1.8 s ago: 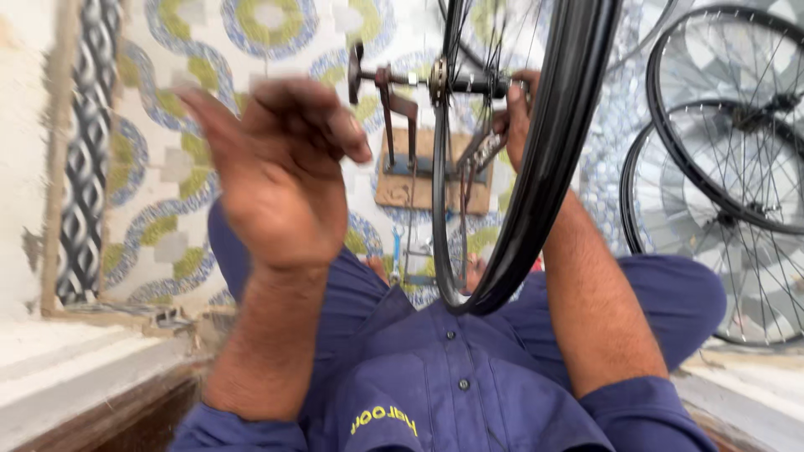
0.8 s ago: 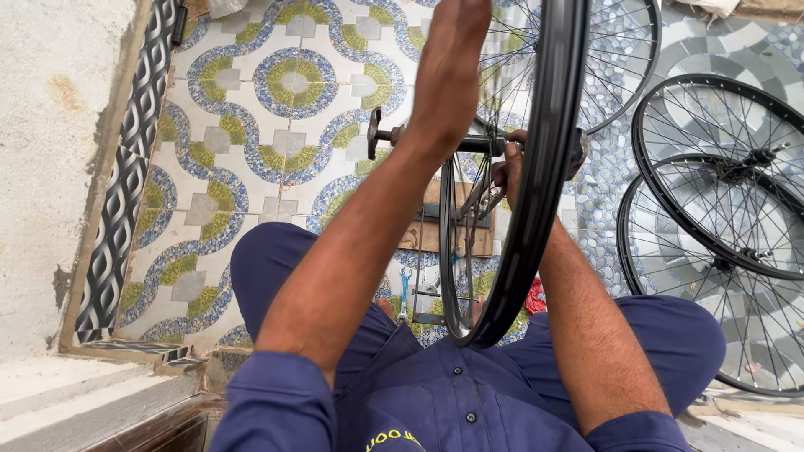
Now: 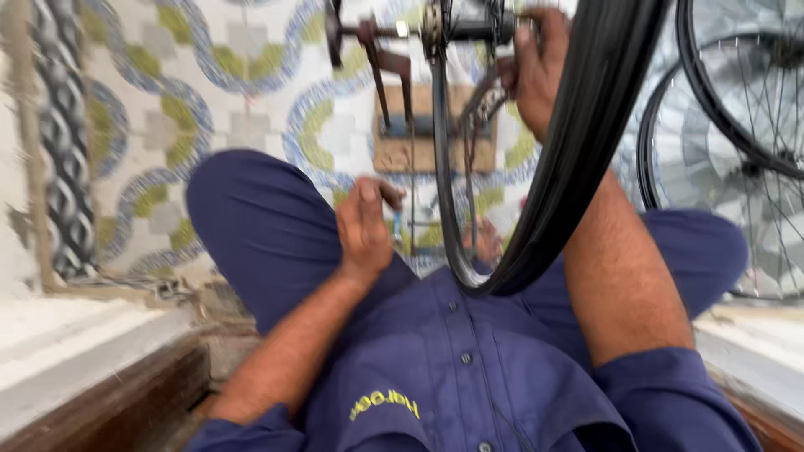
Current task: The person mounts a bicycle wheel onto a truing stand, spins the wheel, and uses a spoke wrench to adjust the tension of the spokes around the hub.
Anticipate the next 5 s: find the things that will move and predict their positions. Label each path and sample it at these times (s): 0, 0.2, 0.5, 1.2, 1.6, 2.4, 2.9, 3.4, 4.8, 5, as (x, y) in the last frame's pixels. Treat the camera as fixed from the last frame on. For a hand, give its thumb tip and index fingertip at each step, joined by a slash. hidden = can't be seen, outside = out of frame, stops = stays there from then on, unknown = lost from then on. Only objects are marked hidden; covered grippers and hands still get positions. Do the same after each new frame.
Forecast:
black spoked bicycle wheel: (496, 35) (499, 51) (519, 91) (528, 110) (528, 108) (528, 108) (523, 106) (524, 101) (482, 18) (482, 18)
left hand: (363, 183)/(390, 204) (379, 206)/(406, 214) (421, 266)/(426, 252) (446, 287)/(447, 262) (447, 288)/(449, 262) (437, 271)/(437, 257) (474, 311)/(450, 273) (435, 262)/(439, 245) (398, 175)/(397, 183) (402, 179)/(404, 184)
right hand: (521, 26)/(517, 13) (516, 34)/(510, 11) (524, 39)/(506, 55) (477, 219)/(482, 200) (479, 216)/(479, 216) (480, 204)/(483, 215) (480, 205)/(479, 213) (483, 202)/(485, 212) (470, 190)/(472, 187) (453, 183)/(455, 178)

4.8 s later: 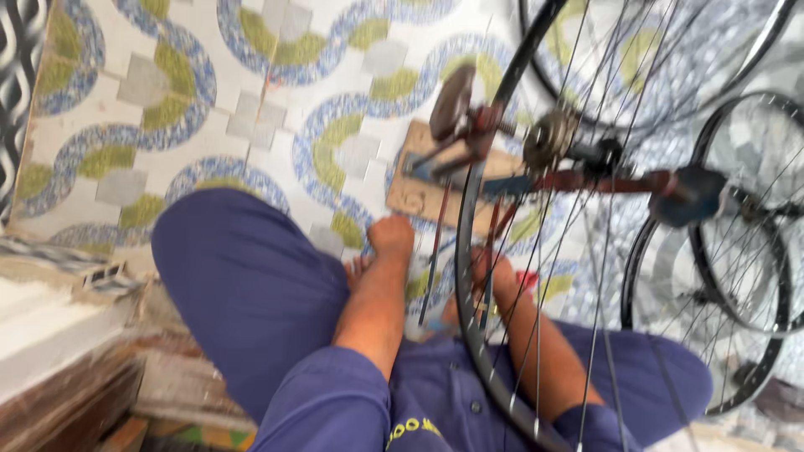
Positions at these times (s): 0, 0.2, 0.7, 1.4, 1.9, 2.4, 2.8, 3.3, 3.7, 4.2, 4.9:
light blue open-end spanner: hidden hidden hidden (513, 202) (531, 219) (557, 222) (591, 234) (596, 241) (607, 246) (628, 273) (620, 279)
blue and silver open-end spanner: hidden hidden hidden (509, 289) (536, 304) (573, 324) (793, 364) (793, 391) outside outside outside
left hand: (403, 226)/(399, 232) (406, 230)/(405, 234) (405, 212)/(389, 203) (488, 184)/(482, 154) (491, 182)/(492, 155) (493, 178)/(489, 159) (496, 181)/(492, 162) (494, 180)/(487, 159) (495, 182)/(485, 162) (500, 182)/(493, 159) (493, 182)/(487, 164)
right hand: (471, 261)/(472, 257) (458, 252)/(460, 246) (483, 257)/(486, 254) (515, 293)/(525, 287) (511, 304)/(516, 291) (530, 304)/(535, 286) (651, 256)/(634, 248) (641, 239)/(646, 235) (650, 229)/(641, 232) (631, 253)/(650, 220) (616, 249)/(621, 238)

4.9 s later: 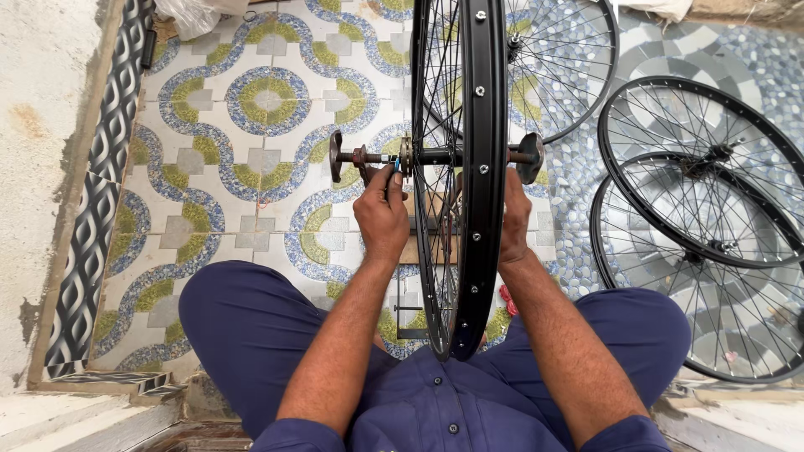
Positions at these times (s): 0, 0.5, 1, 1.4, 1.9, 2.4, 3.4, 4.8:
black spoked bicycle wheel: (452, 156) (452, 156) (454, 152) (456, 159) (482, 178) (474, 179) (497, 151) (518, 169)
light blue open-end spanner: (397, 164) (435, 308) (714, 269) (610, 167) (483, 235) (473, 234) stops
blue and silver open-end spanner: (540, 306) (578, 420) (602, 339) (570, 191) (527, 224) (487, 255) stops
round silver spoke wrench: hidden hidden hidden hidden hidden hidden (489, 252) (469, 301)
left hand: (396, 178)/(393, 171) (403, 317)/(420, 293) (525, 269)/(451, 168) (438, 360)/(434, 319) (429, 349)/(424, 328) (445, 366)/(423, 301) (451, 270)/(438, 244) (457, 272)/(459, 266)
right hand: (471, 182)/(470, 173) (511, 395)/(512, 357) (581, 300)/(595, 298) (578, 183)/(584, 189) (508, 255)/(515, 261) (462, 288)/(472, 281) (486, 265)/(492, 258) (466, 298)/(468, 289)

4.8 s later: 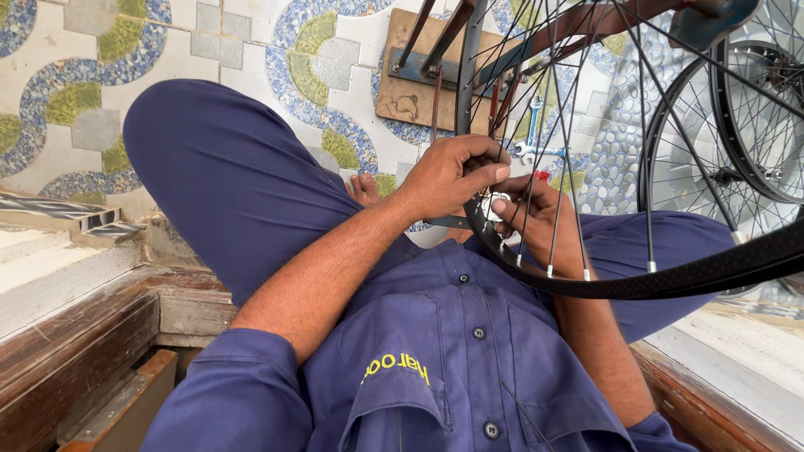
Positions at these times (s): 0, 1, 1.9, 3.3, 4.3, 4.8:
black spoked bicycle wheel: (603, 44) (614, 43) outside outside outside (586, 31)
round silver spoke wrench: (498, 206) (493, 207) (481, 222) (495, 230) (488, 215) (470, 200)
left hand: (507, 172)/(503, 162) (496, 203)/(505, 180) (473, 226)/(499, 211) (482, 235)/(519, 215) (480, 233)/(498, 213) (471, 213)/(480, 186)
right hand: (498, 202)/(500, 191) (498, 216)/(495, 193) (495, 260)/(494, 252) (513, 266)/(517, 254) (520, 269)/(525, 260) (517, 277)/(527, 263)

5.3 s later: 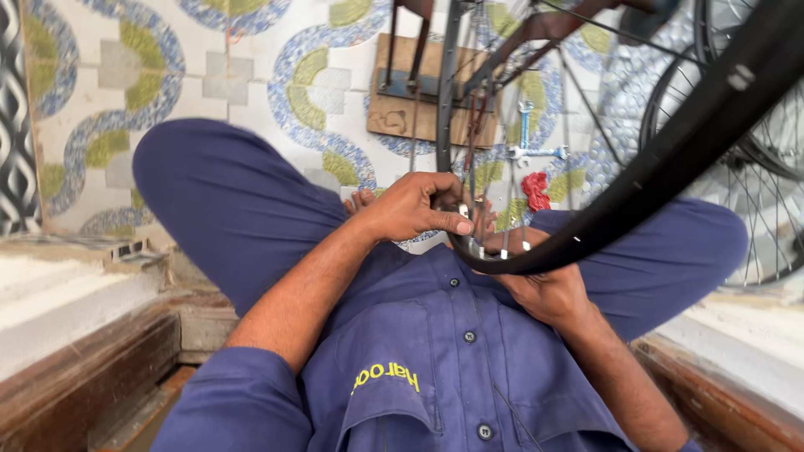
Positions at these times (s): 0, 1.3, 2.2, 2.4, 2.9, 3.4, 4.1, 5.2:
black spoked bicycle wheel: (565, 44) (569, 66) (556, 72) (555, 72) (579, 68) (554, 75) (565, 76) (554, 65)
round silver spoke wrench: (464, 213) (461, 193) (498, 156) (492, 183) (493, 202) (482, 209) (486, 215) (483, 185)
left hand: (470, 231)/(465, 210) (467, 182)/(465, 172) (437, 248)/(438, 228) (438, 249)/(440, 228) (515, 316)/(487, 248) (434, 246)/(432, 219) (481, 304)/(455, 237) (449, 276)/(442, 233)
right hand: (485, 263)/(491, 247) (454, 200)/(448, 180) (505, 152)/(501, 144) (499, 168)/(489, 166) (472, 211)/(472, 198) (471, 206)/(468, 204) (476, 192)/(472, 200) (483, 181)/(483, 170)

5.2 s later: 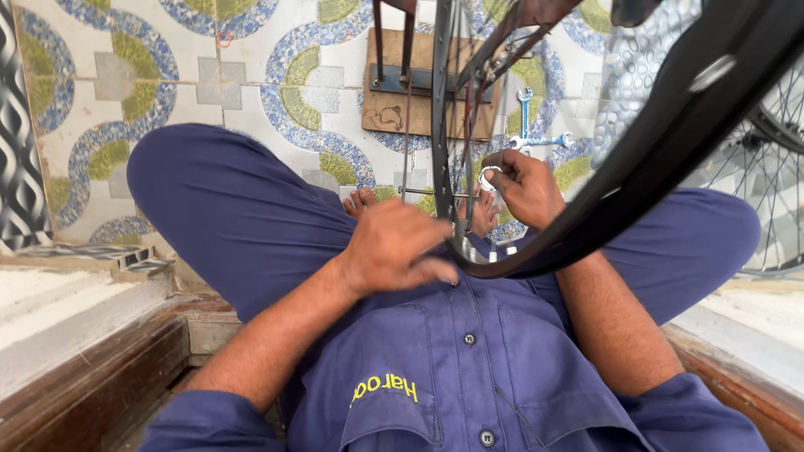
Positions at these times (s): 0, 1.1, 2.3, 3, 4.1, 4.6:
black spoked bicycle wheel: (553, 50) (535, 18) (532, 6) (547, 7) (563, 55) (580, 44)
round silver spoke wrench: (489, 178) (464, 193) (461, 207) (454, 187) (458, 209) (473, 168)
left hand: (453, 276)/(444, 232) (479, 169)/(461, 113) (456, 135)/(453, 107) (472, 156)/(450, 96) (470, 173)/(448, 115) (523, 296)/(502, 264)
right hand: (489, 173)/(488, 163) (468, 199)/(463, 178) (470, 200)/(463, 187) (444, 185)/(444, 170) (467, 216)/(444, 192) (476, 170)/(477, 153)

